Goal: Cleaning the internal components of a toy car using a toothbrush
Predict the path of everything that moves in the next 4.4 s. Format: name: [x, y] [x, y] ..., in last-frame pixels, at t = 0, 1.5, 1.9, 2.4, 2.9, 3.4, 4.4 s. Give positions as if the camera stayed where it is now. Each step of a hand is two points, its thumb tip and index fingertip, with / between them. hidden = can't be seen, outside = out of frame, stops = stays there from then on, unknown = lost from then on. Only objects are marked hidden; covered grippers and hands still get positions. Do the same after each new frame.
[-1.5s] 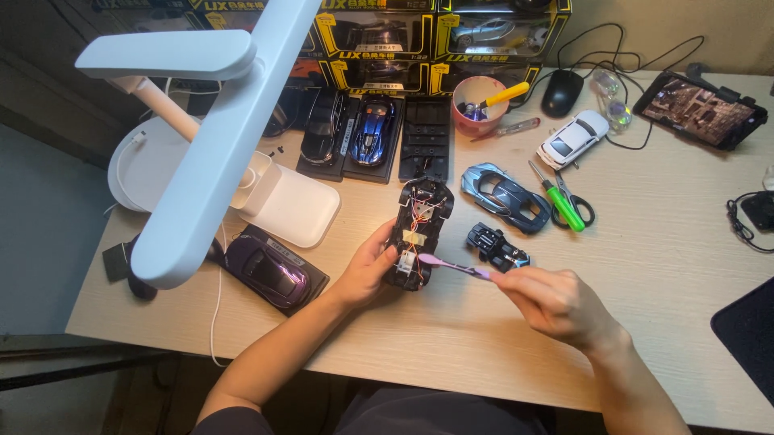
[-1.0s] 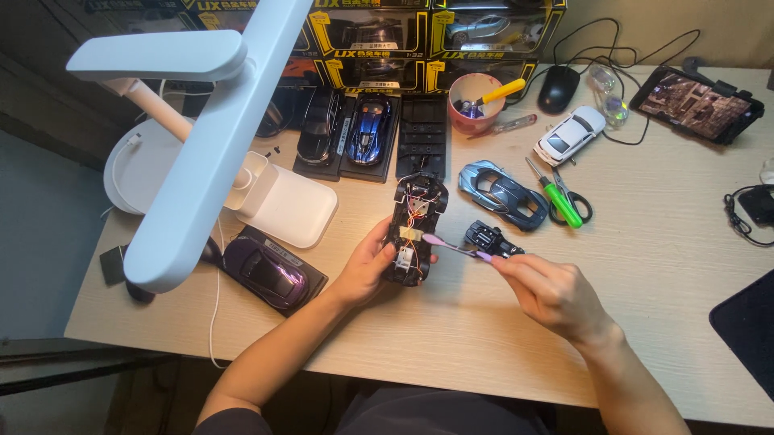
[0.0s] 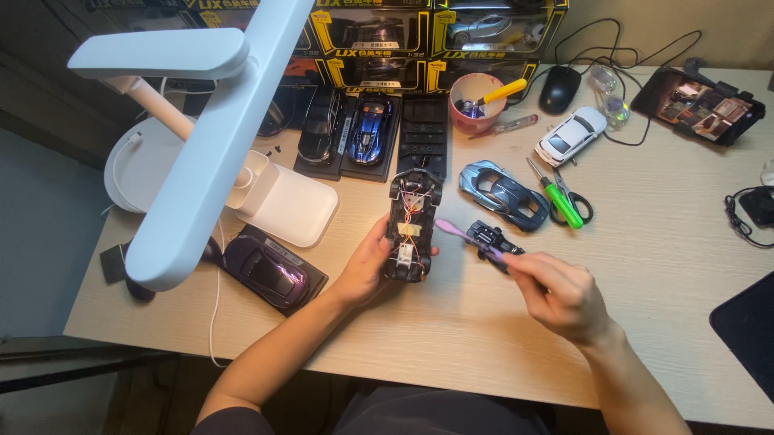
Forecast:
purple toothbrush: [479, 244] [447, 274] [440, 274] [451, 270] [444, 264] stops
black toy car chassis with wires: [411, 226] [396, 216] [394, 217] [382, 210] [380, 213] [374, 219] [376, 218]
left hand: [388, 236]/[409, 206] [389, 235]/[385, 203] [391, 243]/[385, 207] [380, 234]/[372, 202] [395, 244]/[371, 206] [403, 251]/[384, 207] [401, 250]/[386, 209]
right hand: [510, 266]/[499, 264] [477, 294]/[468, 292] [468, 295]/[460, 294] [486, 291]/[475, 288] [472, 295]/[463, 280] [459, 303]/[450, 284] [460, 303]/[452, 283]

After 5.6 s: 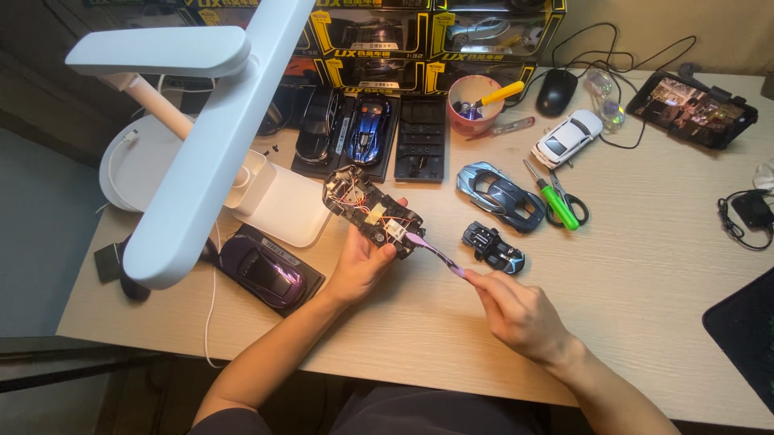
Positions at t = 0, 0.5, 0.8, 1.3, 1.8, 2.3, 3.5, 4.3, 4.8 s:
left hand: [393, 247]/[383, 203] [393, 245]/[383, 201] [393, 246]/[384, 204] [390, 247]/[381, 200] [387, 243]/[378, 200] [389, 245]/[380, 201] [388, 245]/[380, 202] [370, 226]/[384, 199] [380, 233]/[390, 199]

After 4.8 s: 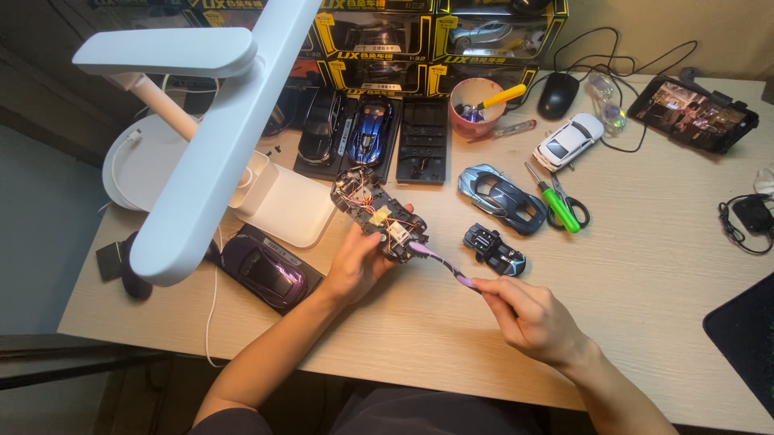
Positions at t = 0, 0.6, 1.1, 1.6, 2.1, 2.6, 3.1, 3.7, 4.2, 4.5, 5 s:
purple toothbrush: [450, 266] [455, 261] [443, 264] [444, 268] [449, 270] [467, 256] [537, 232] [485, 247] [514, 227] [524, 188] [653, 120]
black toy car chassis with wires: [379, 215] [382, 217] [403, 233] [399, 229] [379, 213] [399, 253] [400, 245] [416, 256] [419, 262] [420, 271] [420, 271]
black toy car interior with seats: [495, 250] [495, 250] [495, 250] [495, 250] [495, 250] [495, 250] [495, 250] [492, 249] [487, 233] [494, 219] [520, 174]
left hand: [382, 233]/[392, 200] [384, 232]/[400, 204] [402, 254]/[421, 227] [398, 247]/[414, 221] [380, 230]/[392, 198] [396, 263]/[421, 250] [397, 254]/[408, 250] [412, 249]/[401, 246] [427, 268]/[396, 244] [424, 237]/[393, 211] [504, 148]/[520, 195]
right hand: [484, 298]/[473, 282] [490, 289]/[483, 270] [476, 296]/[465, 279] [476, 299]/[465, 282] [484, 300]/[474, 283] [505, 280]/[491, 274] [560, 257]/[552, 246] [494, 280]/[513, 268] [502, 254]/[536, 252] [509, 232]/[550, 223] [619, 171]/[569, 150]

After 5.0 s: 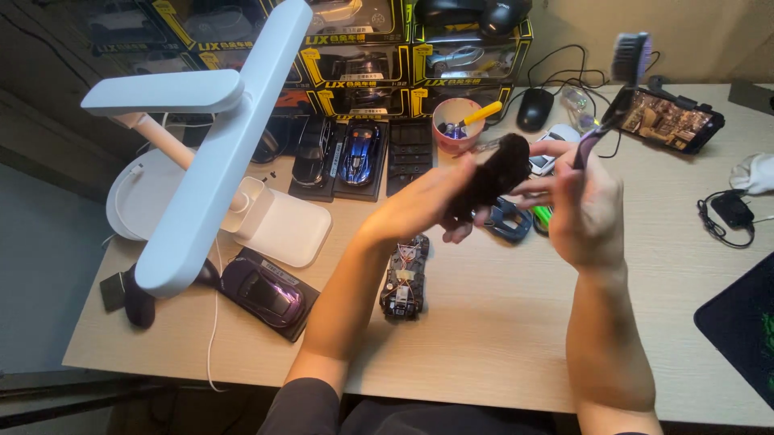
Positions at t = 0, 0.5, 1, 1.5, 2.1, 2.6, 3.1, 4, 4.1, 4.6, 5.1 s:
purple toothbrush: [601, 127] [525, 142] [523, 159] [498, 184] [498, 188] [492, 213] [487, 231] [476, 222] [467, 245] [471, 234] [487, 231]
black toy car interior with seats: [489, 181] [444, 157] [453, 174] [460, 178] [451, 196] [458, 233] [443, 249] [444, 246] [441, 240] [442, 241] [447, 246]
left hand: [472, 159]/[494, 201] [430, 141]/[472, 143] [427, 140]/[481, 154] [440, 153]/[481, 154] [423, 148]/[482, 176] [441, 200]/[482, 212] [421, 204]/[460, 210] [422, 204]/[459, 207] [418, 201]/[454, 201] [421, 202]/[455, 202] [439, 213]/[463, 207]
right hand: [572, 173]/[535, 158] [553, 173]/[545, 187] [541, 198]/[535, 157] [531, 204]/[511, 183] [536, 221]/[511, 190] [531, 243]/[503, 208] [520, 252]/[490, 229] [508, 241]/[484, 233] [500, 256]/[476, 251] [503, 252]/[477, 240] [504, 248]/[468, 212]

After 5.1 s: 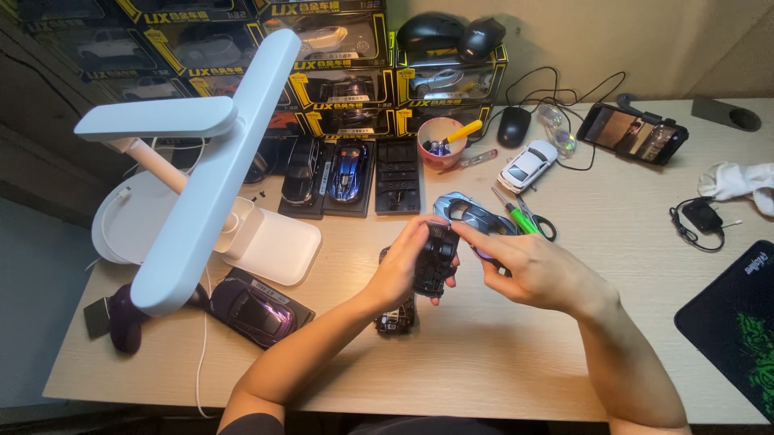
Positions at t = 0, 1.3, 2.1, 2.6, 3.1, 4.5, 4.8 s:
purple toothbrush: [472, 243] [463, 259] [464, 254] [462, 256] [459, 260] [459, 255] [465, 249]
black toy car interior with seats: [434, 260] [426, 256] [426, 256] [427, 257] [428, 258] [426, 249] [428, 224]
left hand: [425, 228]/[448, 221] [409, 219]/[435, 215] [408, 220]/[436, 216] [409, 220]/[436, 217] [412, 222]/[437, 219] [408, 218]/[431, 208] [417, 224]/[412, 184]
right hand: [489, 259]/[453, 226] [480, 270]/[455, 259] [485, 263]/[454, 249] [479, 265]/[455, 256] [477, 270]/[448, 257] [477, 265]/[449, 253] [488, 258]/[455, 244]

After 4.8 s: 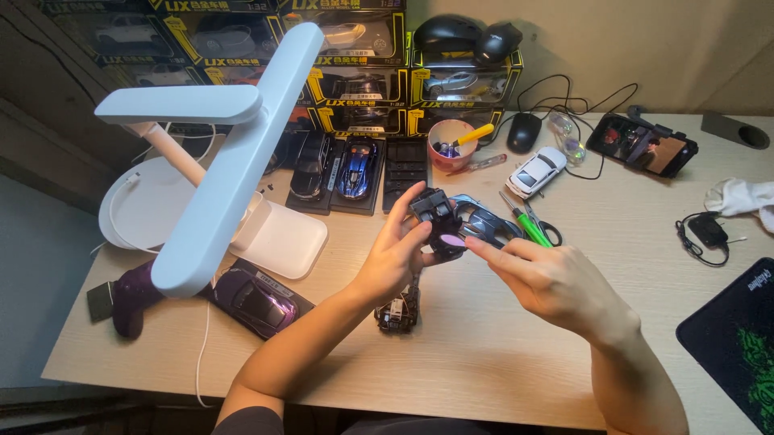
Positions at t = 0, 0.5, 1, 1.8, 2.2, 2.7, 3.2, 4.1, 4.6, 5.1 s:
purple toothbrush: [476, 250] [478, 242] [477, 250] [469, 251] [467, 252] [470, 252] [471, 253] [474, 246] [475, 250] [497, 231]
black toy car interior with seats: [439, 224] [443, 225] [432, 216] [441, 225] [432, 217] [440, 224] [429, 214] [444, 225] [442, 227] [449, 245]
left hand: [429, 223]/[425, 183] [431, 227]/[425, 186] [421, 219]/[412, 180] [432, 228]/[425, 191] [420, 219]/[413, 183] [430, 225]/[424, 189] [418, 217]/[410, 178] [435, 226]/[430, 186] [433, 231]/[427, 187] [441, 244]/[436, 188]
right hand: [499, 260]/[467, 244] [495, 256]/[469, 236] [498, 267]/[469, 248] [484, 264]/[459, 245] [488, 269]/[463, 250] [490, 268]/[465, 252] [492, 274]/[464, 252] [491, 266]/[465, 241] [492, 270]/[465, 245] [503, 255]/[494, 219]

